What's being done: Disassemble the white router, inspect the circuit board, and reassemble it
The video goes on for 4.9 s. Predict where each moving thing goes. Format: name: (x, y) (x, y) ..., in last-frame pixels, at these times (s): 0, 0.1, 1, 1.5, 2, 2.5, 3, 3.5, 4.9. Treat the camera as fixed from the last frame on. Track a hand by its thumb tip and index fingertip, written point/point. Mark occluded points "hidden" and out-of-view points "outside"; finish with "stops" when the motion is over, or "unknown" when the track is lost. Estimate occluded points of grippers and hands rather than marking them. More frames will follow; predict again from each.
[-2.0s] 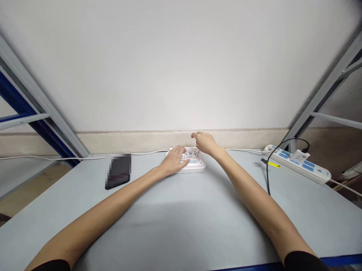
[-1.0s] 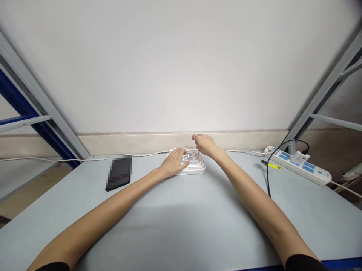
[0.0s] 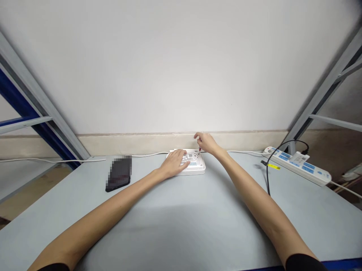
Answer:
right hand: (200, 140)/(194, 139) (201, 140)/(194, 139) (198, 143)/(192, 138) (199, 143)/(193, 141) (202, 145)/(197, 147) (200, 142)/(195, 141) (199, 143)/(193, 140) (199, 144)/(193, 140) (200, 131)/(201, 138)

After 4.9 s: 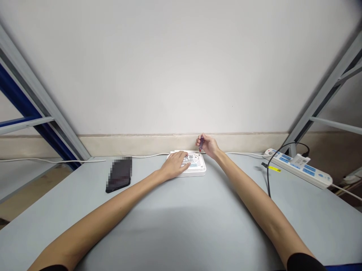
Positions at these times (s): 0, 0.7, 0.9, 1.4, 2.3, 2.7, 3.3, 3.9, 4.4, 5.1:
right hand: (201, 133)/(202, 139) (202, 131)/(200, 138) (203, 131)/(201, 138) (201, 135)/(204, 139) (199, 135)/(203, 141) (202, 138)/(203, 143) (202, 141)/(201, 145) (203, 144)/(200, 146) (203, 144)/(201, 147) (201, 141)/(202, 147)

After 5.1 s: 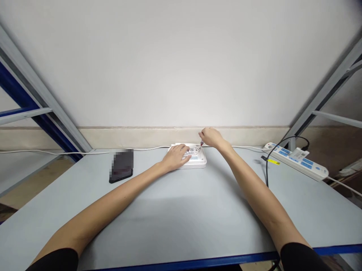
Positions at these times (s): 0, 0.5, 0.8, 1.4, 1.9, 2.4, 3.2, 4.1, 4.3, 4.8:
right hand: (202, 134)/(203, 140) (203, 135)/(202, 138) (203, 136)/(200, 136) (202, 135)/(199, 133) (200, 135)/(202, 139) (202, 134)/(202, 137) (204, 139)/(197, 136) (199, 137)/(200, 140) stops

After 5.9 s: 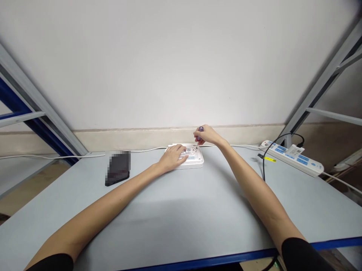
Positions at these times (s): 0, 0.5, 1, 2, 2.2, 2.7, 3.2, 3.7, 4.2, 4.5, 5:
small screwdriver with red and blue handle: (200, 136) (198, 135) (194, 135) (197, 136) (199, 133) (207, 142) (201, 147) stops
tiny dark screw: hidden (193, 150) (186, 148) (164, 160) (159, 163) stops
right hand: (195, 136)/(196, 138) (193, 135)/(193, 137) (188, 134)/(189, 138) (190, 137)/(191, 139) (191, 134)/(192, 136) (201, 143)/(202, 146) (195, 149)/(197, 149) (196, 146)/(198, 149) (200, 142)/(205, 148) stops

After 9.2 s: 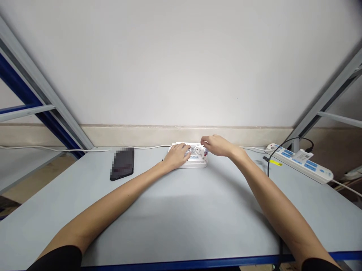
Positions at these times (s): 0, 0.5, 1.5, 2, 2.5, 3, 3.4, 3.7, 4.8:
right hand: (206, 143)/(203, 147) (206, 142)/(203, 146) (204, 145)/(205, 150) (207, 145)/(208, 151) (206, 144)/(207, 151) (208, 147)/(205, 150) (205, 146)/(208, 153) (207, 149)/(204, 151) (206, 145)/(200, 141)

